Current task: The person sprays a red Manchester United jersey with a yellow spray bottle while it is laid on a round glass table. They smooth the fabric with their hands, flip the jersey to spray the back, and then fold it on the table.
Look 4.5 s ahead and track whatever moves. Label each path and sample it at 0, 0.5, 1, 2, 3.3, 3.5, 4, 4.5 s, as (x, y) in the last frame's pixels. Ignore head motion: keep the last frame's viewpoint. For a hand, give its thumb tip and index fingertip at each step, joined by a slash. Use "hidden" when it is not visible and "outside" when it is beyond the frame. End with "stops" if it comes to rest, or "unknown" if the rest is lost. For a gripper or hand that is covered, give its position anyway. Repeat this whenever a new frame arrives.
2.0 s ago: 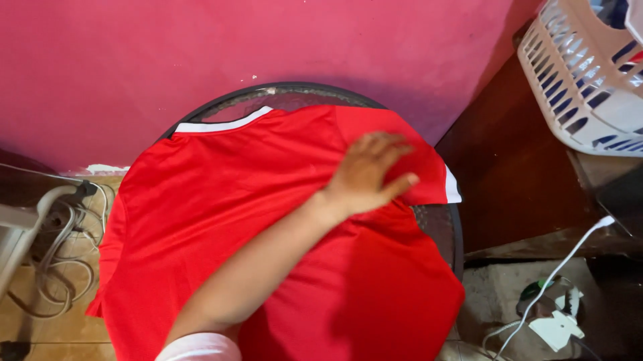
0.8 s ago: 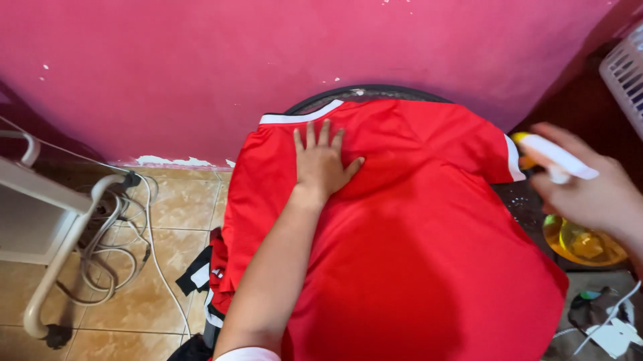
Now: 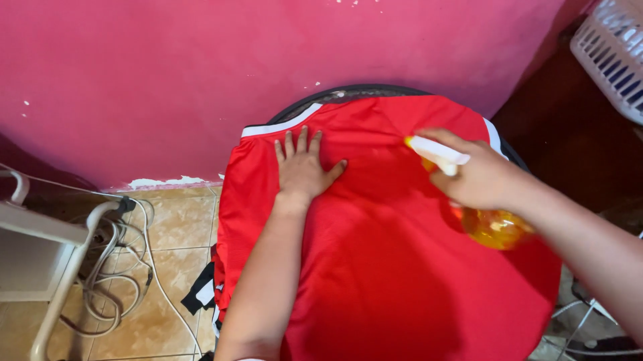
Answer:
red jersey with white trim: (382, 236) (379, 235) (390, 236) (416, 237) (410, 237) (411, 243) (422, 246) (415, 237)
yellow spray bottle: (482, 203) (632, 326) (637, 318) hidden (389, 288) (437, 270) (445, 345) (491, 346)
left hand: (345, 165)/(319, 134) (384, 180)/(370, 143) (501, 198)/(488, 156) (269, 301)/(248, 252) (233, 279)/(227, 241) (235, 278)/(223, 239) (324, 231)/(309, 190) (375, 170)/(359, 140)
right hand: (440, 175)/(418, 134) (583, 284)/(559, 228) outside/(629, 250) unknown

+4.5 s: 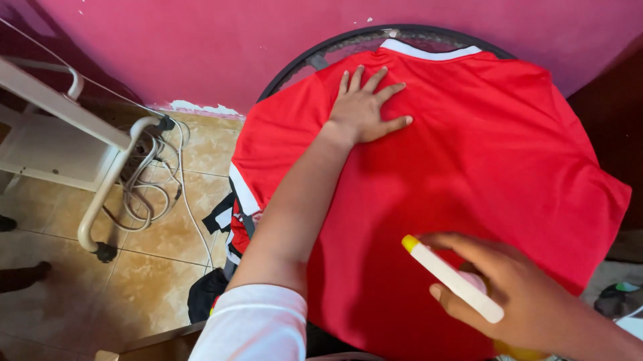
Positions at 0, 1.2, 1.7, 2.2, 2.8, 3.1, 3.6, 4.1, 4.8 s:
red jersey with white trim: (437, 201) (419, 184) (426, 193) (419, 202) (419, 209) (407, 219) (405, 249) (405, 240) (409, 238)
yellow spray bottle: (487, 316) outside (629, 308) (485, 281) (491, 356) outside outside outside outside
left hand: (412, 119)/(403, 85) (370, 75)/(360, 78) (291, 178)/(289, 141) (285, 243)/(286, 192) (284, 241)/(292, 193) (280, 252)/(287, 216) (285, 334)/(293, 287) (247, 282)/(292, 273) (267, 286)/(287, 264)
right hand: (434, 293)/(416, 237) (623, 257)/(634, 213) (596, 262)/(599, 225) (439, 238)/(446, 167) (431, 301)/(435, 233) (592, 324)/(597, 306) outside (604, 360)/(608, 331) (616, 347)/(622, 323)

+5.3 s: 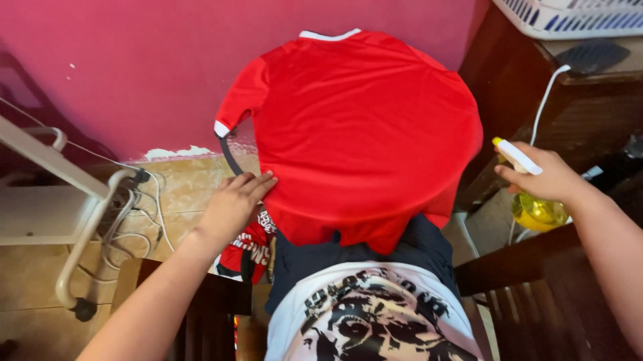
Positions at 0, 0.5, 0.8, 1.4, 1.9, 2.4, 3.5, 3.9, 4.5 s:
yellow spray bottle: (532, 196) (522, 196) (524, 192) (530, 187) (522, 192) (517, 188) (470, 176) (455, 188) (529, 202)
left hand: (259, 205)/(274, 177) (262, 206)/(273, 179) (264, 207)/(279, 185) (236, 196)/(247, 177) (281, 216)/(285, 183) (300, 233)/(306, 198) (294, 181)/(287, 164) (317, 138)/(302, 119) (384, 161)/(368, 127)
right hand: (499, 168)/(497, 152) (489, 170)/(487, 156) (491, 168)/(491, 142) (507, 165)/(504, 138) (500, 168)/(495, 124) (495, 169)/(483, 128) (435, 157)/(417, 130) (418, 172)/(398, 153) (499, 183)/(467, 159)

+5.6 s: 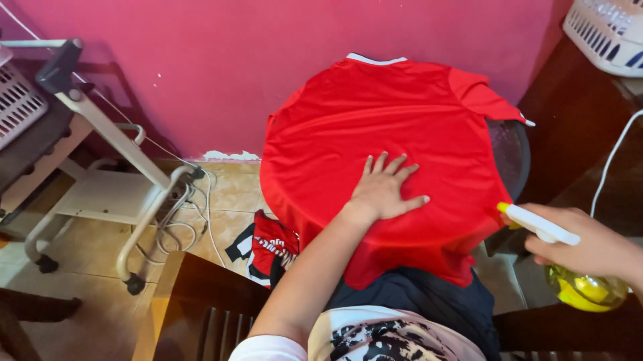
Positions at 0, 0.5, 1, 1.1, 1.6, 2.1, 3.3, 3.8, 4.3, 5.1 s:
red jersey with white trim: (382, 160) (383, 164) (383, 163) (384, 163) (383, 163) (382, 164) (387, 153) (391, 150) (395, 150) (398, 148)
yellow spray bottle: (575, 269) (575, 268) (576, 268) (576, 269) (574, 269) (576, 269) (574, 273) (579, 239) (583, 209) (588, 240)
left hand: (429, 200)/(417, 165) (429, 198)/(417, 164) (430, 198)/(418, 165) (430, 198)/(418, 165) (431, 199)/(418, 165) (431, 199)/(418, 165) (418, 135)/(404, 114) (434, 94)/(417, 79) (437, 84)/(431, 72) (421, 179)/(419, 145)
right hand: (534, 244)/(506, 227) (531, 244)/(502, 226) (532, 246)/(501, 228) (532, 245)/(501, 228) (532, 246)/(501, 227) (532, 245)/(503, 229) (549, 256)/(530, 242) (583, 239)/(572, 215) (597, 210)/(620, 178) (564, 225)/(550, 210)

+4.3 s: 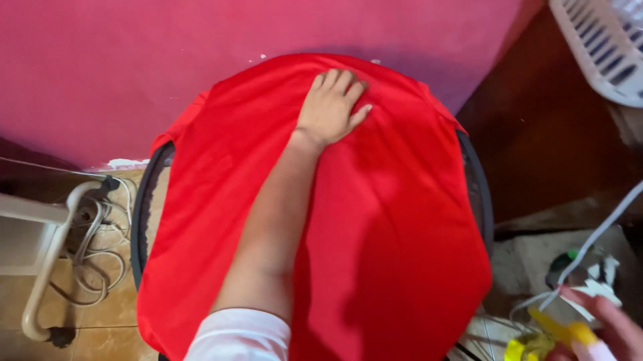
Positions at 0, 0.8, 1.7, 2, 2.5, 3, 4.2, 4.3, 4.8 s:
red jersey with white trim: (321, 206) (305, 292) (298, 315) (300, 293) (308, 268) (311, 333) (275, 307) (279, 297) (251, 332)
yellow spray bottle: (553, 343) outside outside outside outside outside outside outside outside
left hand: (371, 107)/(363, 85) (341, 317)/(340, 248) (378, 350)/(355, 280) (443, 324)/(412, 257) (430, 280)/(395, 219) outside/(405, 297) outside outside outside
right hand: (571, 352)/(604, 300) outside outside/(505, 323) outside/(516, 348) outside/(517, 359) outside/(510, 350) outside/(312, 334) outside/(273, 318) outside

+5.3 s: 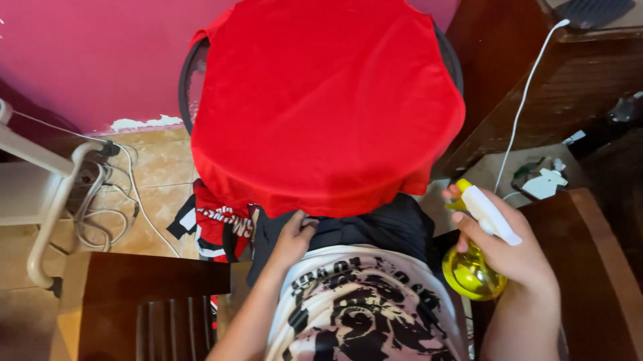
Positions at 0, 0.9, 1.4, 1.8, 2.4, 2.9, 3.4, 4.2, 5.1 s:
red jersey with white trim: (327, 100) (328, 92) (334, 95) (327, 98) (347, 95) (351, 100) (355, 127) (332, 135) (340, 146)
yellow spray bottle: (477, 251) (466, 254) (426, 264) (416, 264) (409, 253) (424, 269) (459, 305) (459, 270) (478, 274)
left hand: (314, 225)/(317, 219) (390, 227)/(405, 205) (181, 199)/(180, 190) (208, 186)/(223, 186) (370, 257)/(388, 267) (308, 196)/(312, 173) (265, 108)/(250, 92) (194, 135)/(191, 149) (374, 106)/(357, 68)
right hand: (456, 216)/(450, 192) (445, 220)/(443, 198) (403, 236)/(395, 222) (391, 245)/(385, 222) (370, 269)/(391, 214) (407, 271)/(395, 236) (434, 326)/(407, 296) (439, 261)/(430, 229) (475, 287)/(463, 263)

